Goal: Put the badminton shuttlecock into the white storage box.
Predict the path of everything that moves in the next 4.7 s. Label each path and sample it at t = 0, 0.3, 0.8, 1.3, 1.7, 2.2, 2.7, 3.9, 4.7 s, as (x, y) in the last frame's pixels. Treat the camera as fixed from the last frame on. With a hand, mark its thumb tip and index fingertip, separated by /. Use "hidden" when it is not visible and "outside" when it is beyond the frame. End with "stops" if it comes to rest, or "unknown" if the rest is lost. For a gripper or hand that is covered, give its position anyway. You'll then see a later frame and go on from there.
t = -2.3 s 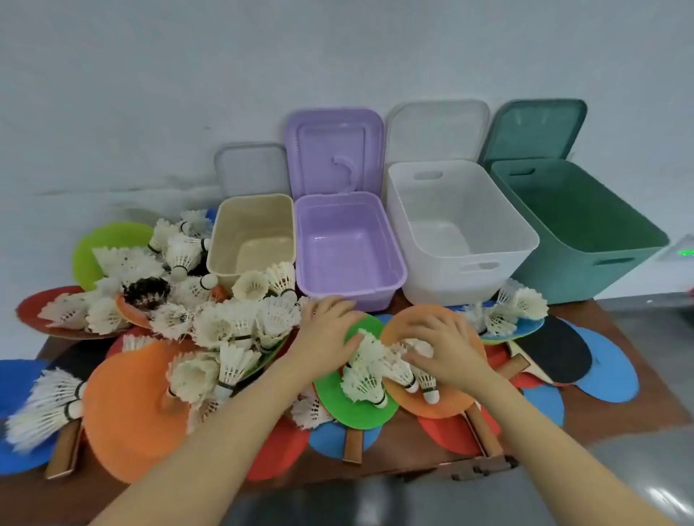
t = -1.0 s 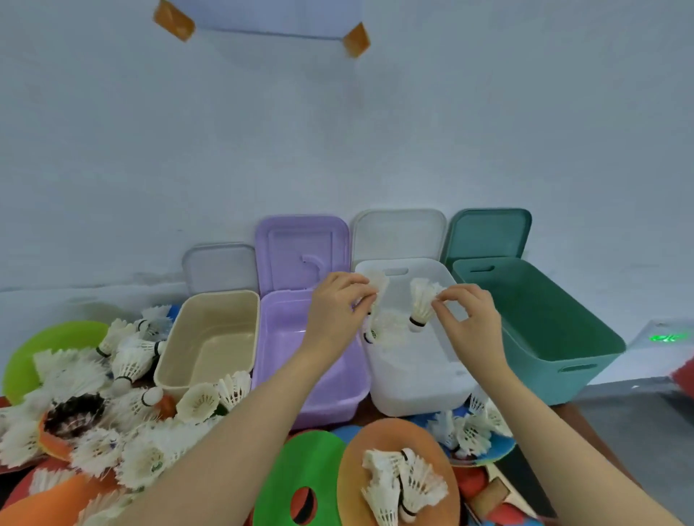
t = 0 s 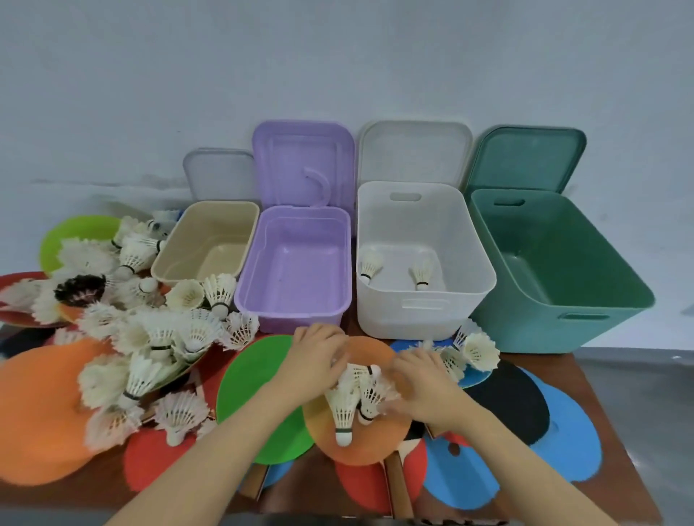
white shuttlecock: (361, 374) (354, 371) (363, 355) (386, 240) hidden hidden hidden hidden hidden
white shuttlecock: (374, 398) (380, 383) (409, 349) (433, 243) hidden hidden hidden hidden hidden
white shuttlecock: (343, 410) (343, 410) (343, 410) (343, 410) (343, 410) (347, 420) (351, 373) hidden hidden
white shuttlecock: (479, 350) (479, 350) (479, 350) (479, 350) (479, 350) (479, 350) (471, 351) (433, 265) (433, 265)
white shuttlecock: (418, 356) (418, 356) (418, 356) (418, 356) (418, 356) (418, 356) (418, 356) (418, 356) (434, 361)
white shuttlecock: (451, 362) (451, 362) (451, 362) (451, 362) (451, 362) (451, 362) (451, 362) (451, 362) (469, 360)
left hand: (351, 350)/(353, 336) (353, 375)/(355, 348) (360, 361)/(362, 342) (381, 246)/(380, 229) (380, 270)/(377, 244) (358, 375)/(355, 358) (356, 374)/(359, 370) (423, 300)/(428, 289) (438, 349)/(432, 337)
right hand: (379, 405)/(383, 376) (389, 391)/(392, 392) (414, 368)/(416, 373) (440, 256)/(439, 255) (441, 279)/(439, 269) (452, 353)/(467, 337) (478, 347)/(467, 338) (471, 307)/(472, 307) (488, 361)/(484, 359)

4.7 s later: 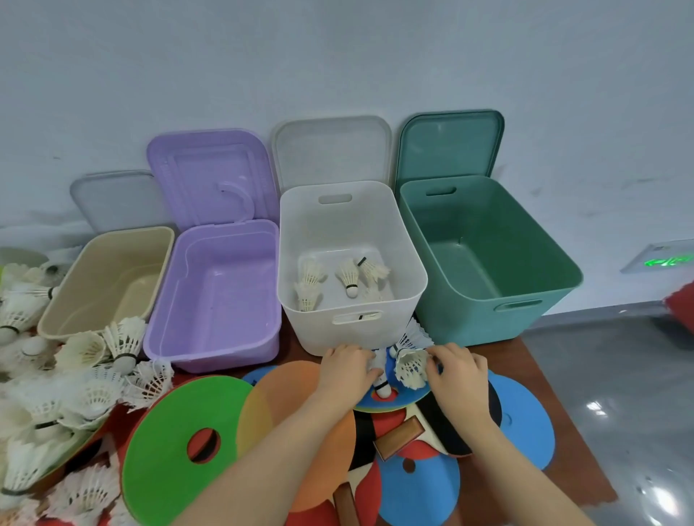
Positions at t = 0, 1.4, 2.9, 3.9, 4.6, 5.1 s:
white shuttlecock: (378, 374) (318, 240) hidden hidden hidden hidden
white shuttlecock: (412, 368) (368, 262) hidden hidden hidden hidden
white shuttlecock: (95, 395) (95, 395) (105, 386) (299, 252) hidden hidden
white shuttlecock: (147, 383) (147, 383) (146, 379) (348, 283) hidden hidden
left hand: (380, 361)/(375, 347) (313, 252)/(311, 241) (94, 402)/(96, 355) (296, 262)/(288, 223) (85, 342)/(99, 309) (39, 400)/(47, 378)
right hand: (433, 365)/(428, 364) (391, 244)/(386, 235) (165, 365)/(164, 353) (365, 253)/(365, 244) (177, 325)/(179, 312) (66, 424)/(76, 418)

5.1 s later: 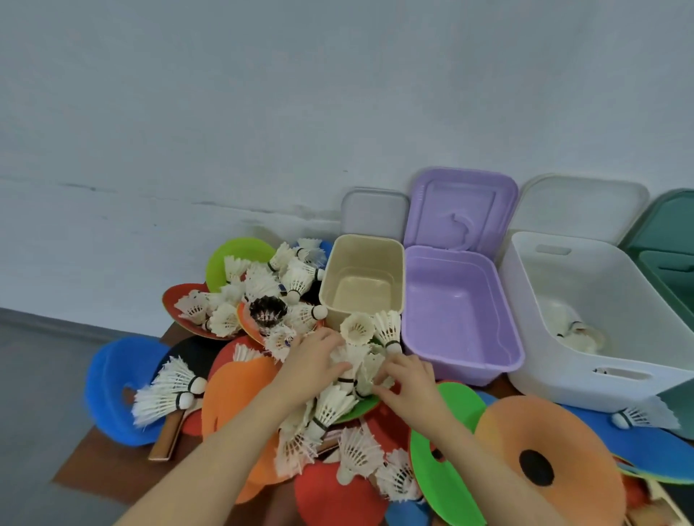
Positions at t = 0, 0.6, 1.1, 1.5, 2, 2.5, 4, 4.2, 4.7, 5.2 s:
white shuttlecock: (349, 361) (413, 296) (589, 286) hidden hidden hidden hidden hidden hidden hidden
white shuttlecock: (371, 372) (443, 335) (625, 313) hidden hidden hidden hidden hidden hidden hidden
white shuttlecock: (357, 329) (357, 329) (357, 329) (357, 329) (357, 329) (356, 329) (542, 289) (591, 292) (563, 303) hidden
white shuttlecock: (388, 330) (388, 330) (388, 330) (388, 330) (388, 331) (388, 332) (584, 292) (628, 298) (582, 324) hidden
left hand: (352, 357)/(349, 341) (402, 310)/(402, 309) (578, 295)/(569, 290) (579, 307)/(574, 286) (454, 323)/(445, 314) (363, 340)/(357, 311) (546, 268)/(537, 271) (595, 275)/(581, 283) (549, 298)/(529, 296) (411, 318)/(406, 312)
right hand: (367, 384)/(373, 381) (458, 337)/(461, 345) (634, 316)/(640, 319) (637, 325)/(628, 313) (504, 319)/(495, 306) (392, 331)/(390, 300) (590, 308)/(596, 302) (634, 314)/(638, 309) (604, 316)/(596, 304) (470, 321)/(461, 313)

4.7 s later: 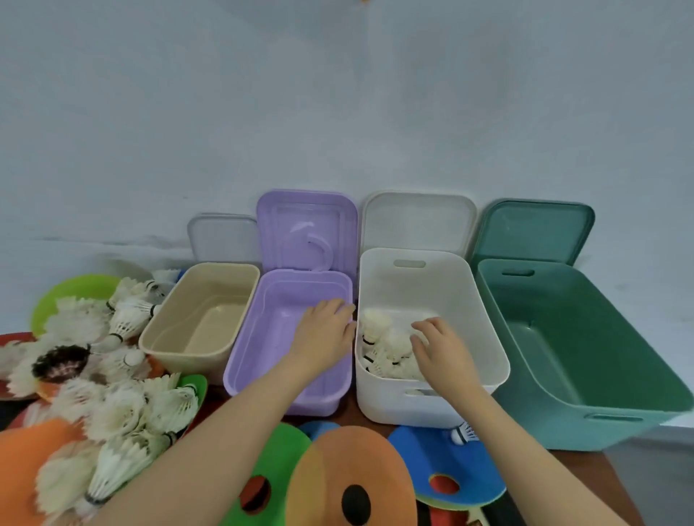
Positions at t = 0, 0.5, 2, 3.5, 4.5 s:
white shuttlecock: (115, 412) (115, 412) (201, 332) hidden hidden
white shuttlecock: (173, 408) hidden (268, 345) hidden hidden
white shuttlecock: (117, 467) (117, 467) (117, 467) (117, 467) (147, 406)
left hand: (353, 324)/(349, 320) (197, 361)/(207, 352) (200, 309)/(210, 312) (211, 327)/(228, 316) (108, 433)/(125, 391)
right hand: (414, 335)/(413, 323) (262, 358)/(266, 348) (283, 331)/(282, 333) (282, 342)/(279, 333) (136, 414)/(128, 419)

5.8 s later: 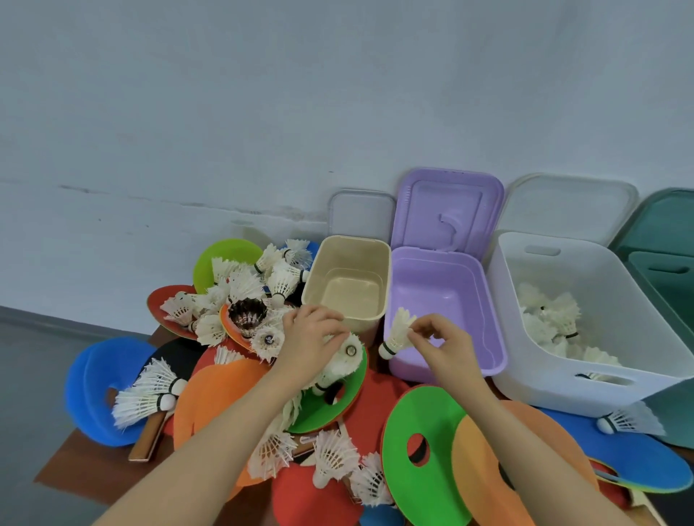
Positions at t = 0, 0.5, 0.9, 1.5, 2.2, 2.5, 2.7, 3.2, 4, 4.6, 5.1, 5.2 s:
white shuttlecock: (346, 354) (484, 297) (536, 290) hidden hidden hidden hidden hidden hidden hidden hidden hidden
white shuttlecock: (398, 332) (553, 289) (601, 307) hidden hidden hidden hidden hidden hidden hidden hidden hidden
white shuttlecock: (272, 407) (272, 407) (272, 407) (272, 407) (281, 411) (280, 410) (284, 406) (294, 352) (558, 278) (538, 318) stops
white shuttlecock: (312, 376) (312, 376) (312, 376) (312, 376) (312, 376) (306, 358) (309, 359) (346, 326) (605, 293) (598, 322) (592, 343) (592, 343)
left hand: (348, 333)/(348, 335) (500, 274)/(498, 276) (554, 271)/(552, 267) (456, 310)/(446, 304) (279, 393)/(276, 374) (287, 426)/(274, 367) (289, 411)/(278, 361) (300, 356)/(298, 324) (579, 283)/(569, 263) (519, 305)/(520, 276) (359, 351)/(361, 330) (334, 359)/(334, 341)
right hand: (412, 335)/(413, 338) (572, 297)/(573, 293) (633, 305)/(626, 296) (518, 321)/(510, 315) (312, 383)/(315, 363) (305, 378)/(306, 376) (324, 364)/(324, 365) (360, 330)/(360, 334) (628, 302)/(626, 301) (575, 322)/(566, 311) (407, 352)/(402, 349) (378, 364)/(378, 355)

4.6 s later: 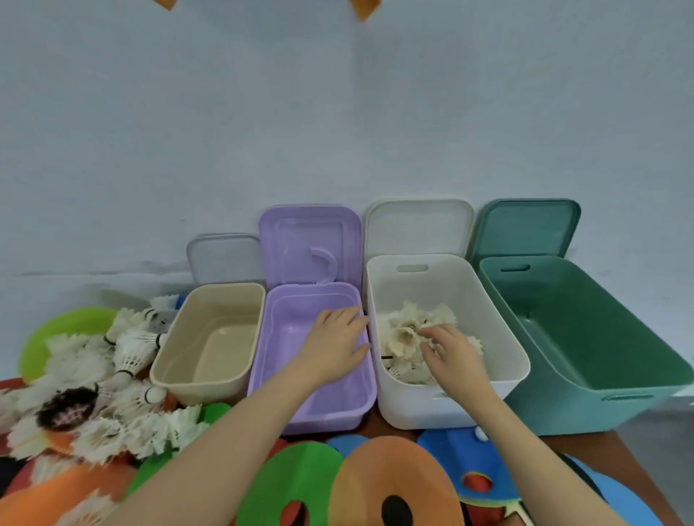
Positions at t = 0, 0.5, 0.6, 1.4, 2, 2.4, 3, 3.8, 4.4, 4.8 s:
white shuttlecock: (451, 336) (454, 356) (454, 356) (454, 356) (454, 356) (454, 356) hidden hidden hidden hidden
black shuttlecock: (66, 409) (66, 409) (66, 409) (75, 383) (83, 360) (269, 304) (401, 370) hidden hidden hidden
white shuttlecock: (195, 445) (195, 445) (195, 445) (186, 428) (192, 397) (322, 333) (429, 370) hidden hidden hidden
left hand: (370, 339)/(370, 307) (181, 439)/(204, 403) (161, 451)/(174, 422) (87, 430)/(79, 399) (89, 380)/(104, 369) (274, 320)/(280, 314) (396, 337)/(401, 323) (178, 350)/(189, 346) (74, 371)/(63, 338) (72, 363)/(69, 340)
right hand: (424, 344)/(418, 333) (246, 423)/(248, 416) (220, 442)/(225, 428) (193, 434)/(187, 438) (211, 402)/(190, 405) (341, 344)/(332, 343) (445, 349)/(439, 344) (239, 358)/(241, 357) (102, 369)/(122, 351) (119, 352)/(119, 332)

